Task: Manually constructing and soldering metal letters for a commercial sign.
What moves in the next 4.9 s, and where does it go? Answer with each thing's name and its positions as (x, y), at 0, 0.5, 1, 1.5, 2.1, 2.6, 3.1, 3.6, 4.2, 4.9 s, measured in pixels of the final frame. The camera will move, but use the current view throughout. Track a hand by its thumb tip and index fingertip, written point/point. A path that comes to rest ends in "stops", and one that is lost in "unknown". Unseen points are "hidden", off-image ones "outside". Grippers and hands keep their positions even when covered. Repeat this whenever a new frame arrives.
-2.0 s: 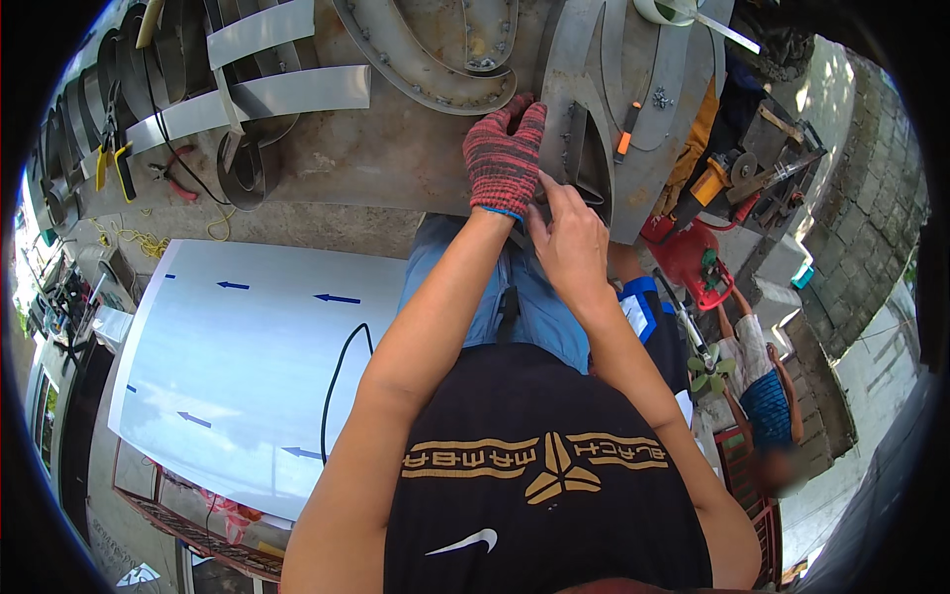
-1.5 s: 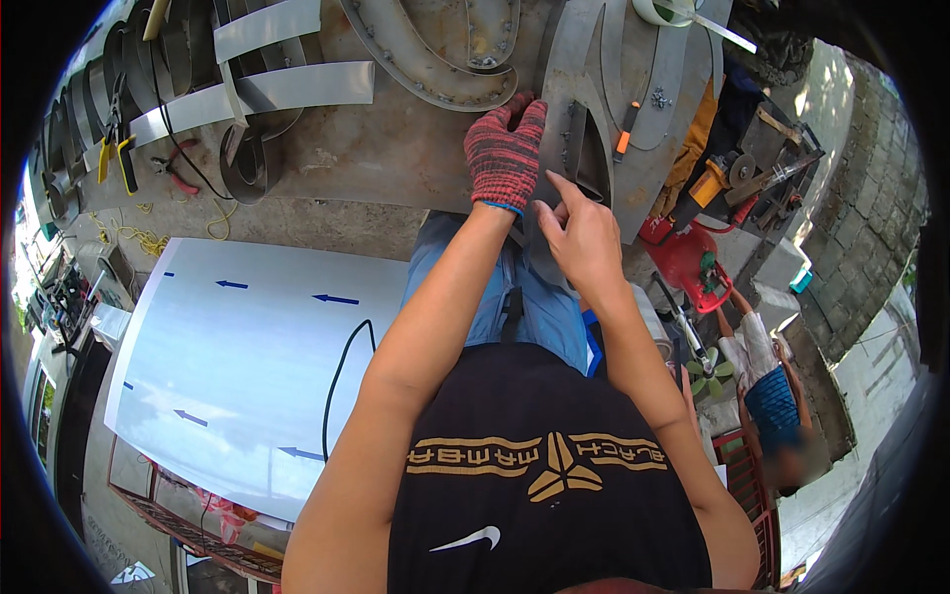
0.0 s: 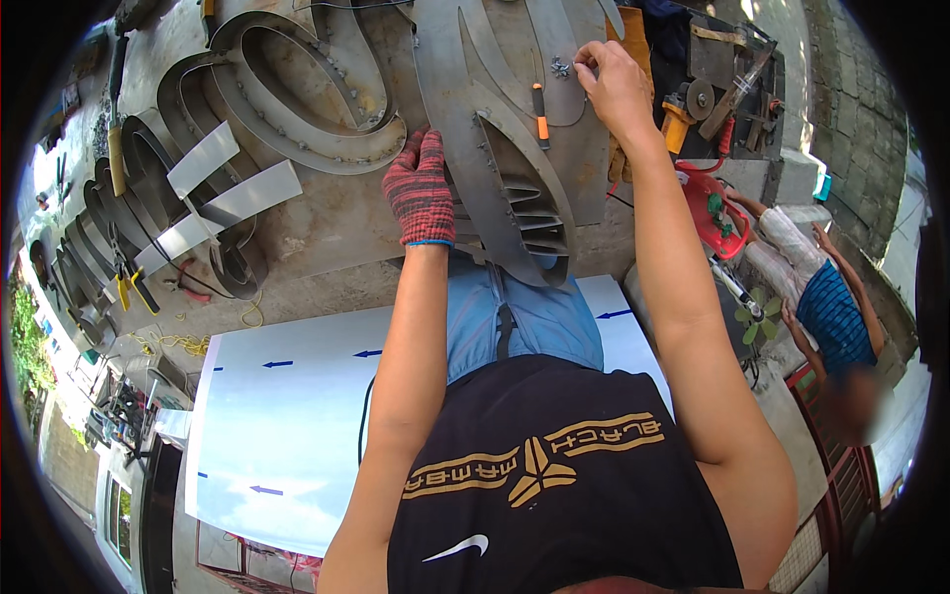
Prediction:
thin metal flux applicator strip: hidden hidden hidden hidden (525, 28) (463, 57) (461, 53) (475, 62) (481, 56) outside
small piece of solder: (576, 64) (438, 71) (433, 73) (433, 73) (433, 73) hidden hidden hidden hidden hidden
right hand: (579, 65)/(584, 59) (445, 71)/(448, 64) (556, 7)/(558, 12) outside (544, 11)/(543, 17) (479, 46)/(482, 52) (475, 41)/(479, 42) (493, 50)/(495, 51) (500, 43)/(501, 46) outside

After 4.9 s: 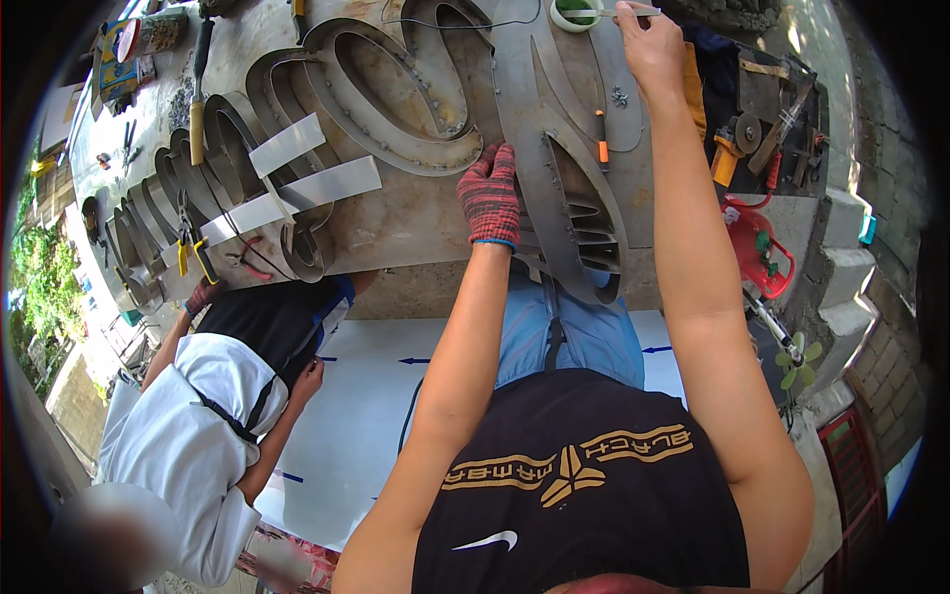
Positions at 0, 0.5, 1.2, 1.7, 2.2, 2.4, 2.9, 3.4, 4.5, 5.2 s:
soldering iron with wooden handle: (197, 92) (197, 92) (197, 92) (197, 92) (266, 144) (350, 111) (613, 165) (578, 177) (577, 163) (576, 151)
left hand: (507, 147)/(501, 143) (512, 151)/(507, 148) (513, 143)/(506, 145) (501, 158)/(501, 153) (483, 167)/(485, 162) (486, 159)/(487, 155) (504, 145)/(499, 141) stops
right hand: (626, 6)/(629, 11) (398, 105)/(374, 33) (278, 182)/(279, 147) (247, 228)/(263, 192) (221, 254)/(238, 251) (272, 228)/(277, 227) (619, 237)/(603, 235) (596, 247)/(613, 231) (605, 229)/(618, 218) (613, 217)/(623, 202)

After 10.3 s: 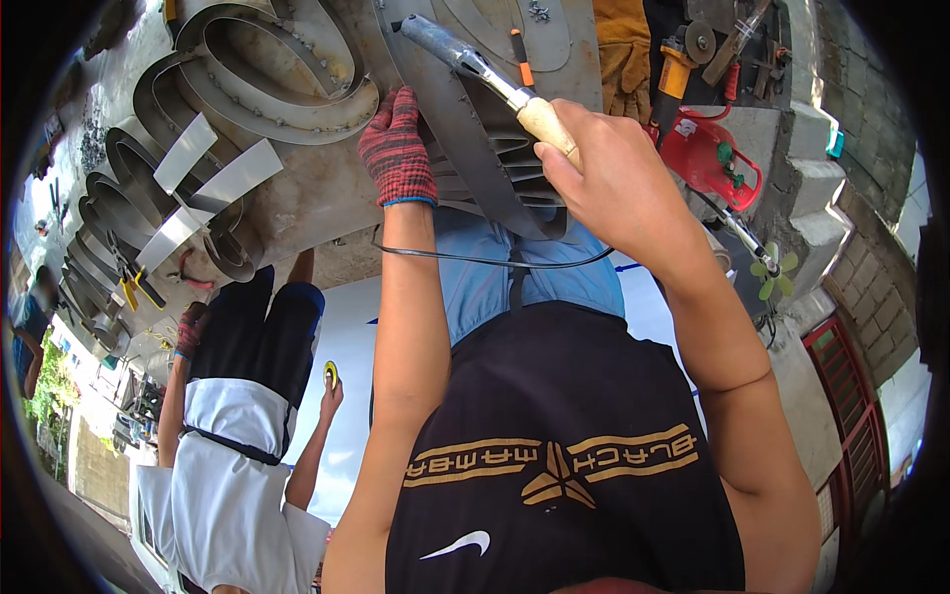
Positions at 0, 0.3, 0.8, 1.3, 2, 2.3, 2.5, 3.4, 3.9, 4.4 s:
soldering iron with wooden handle: (494, 80) (491, 82) (490, 78) (507, 73) (512, 75) (508, 74) (500, 72) (520, 68) (501, 105) (493, 116)
right hand: (547, 146)/(558, 127) (544, 147)/(556, 128) (547, 141)/(557, 121) (563, 127)/(562, 102) (569, 132)/(573, 125) (562, 131)/(562, 106) (557, 127)/(558, 102) (577, 141)/(580, 114) (579, 197)/(578, 138) (574, 226)/(588, 181)

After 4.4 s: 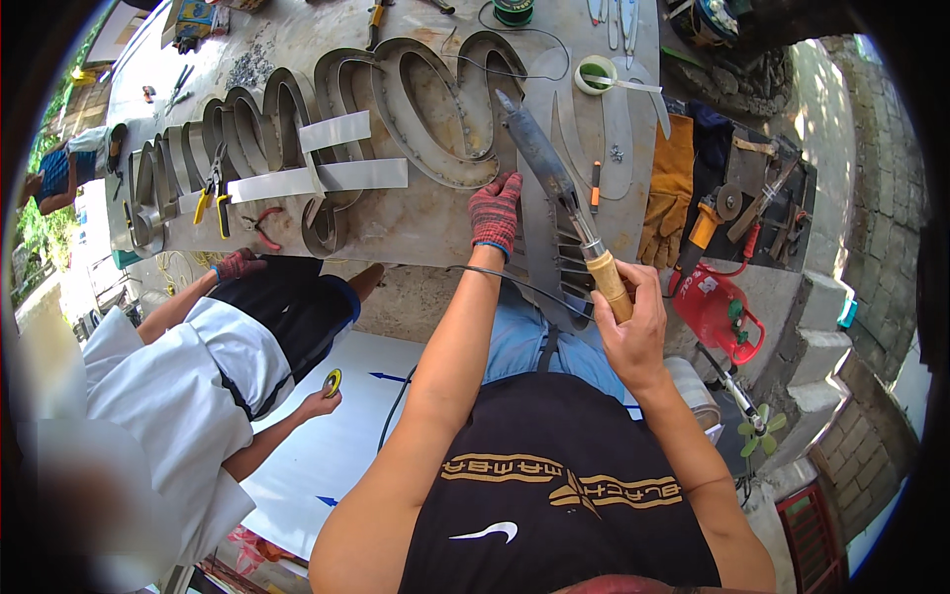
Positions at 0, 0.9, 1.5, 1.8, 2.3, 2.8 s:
soldering iron with wooden handle: (573, 208) (584, 234) (426, 245) (363, 242) (353, 240) (350, 233)
left hand: (517, 177)/(513, 175) (529, 168)/(527, 167) (547, 167)/(546, 169) (524, 180)/(535, 181) (442, 267)/(470, 268) (390, 279)/(423, 272)
right hand: (602, 297)/(619, 264) (602, 327)/(592, 305) (453, 341)/(461, 306) (396, 324)/(404, 294) (387, 317)/(395, 292) (398, 292)/(415, 287)

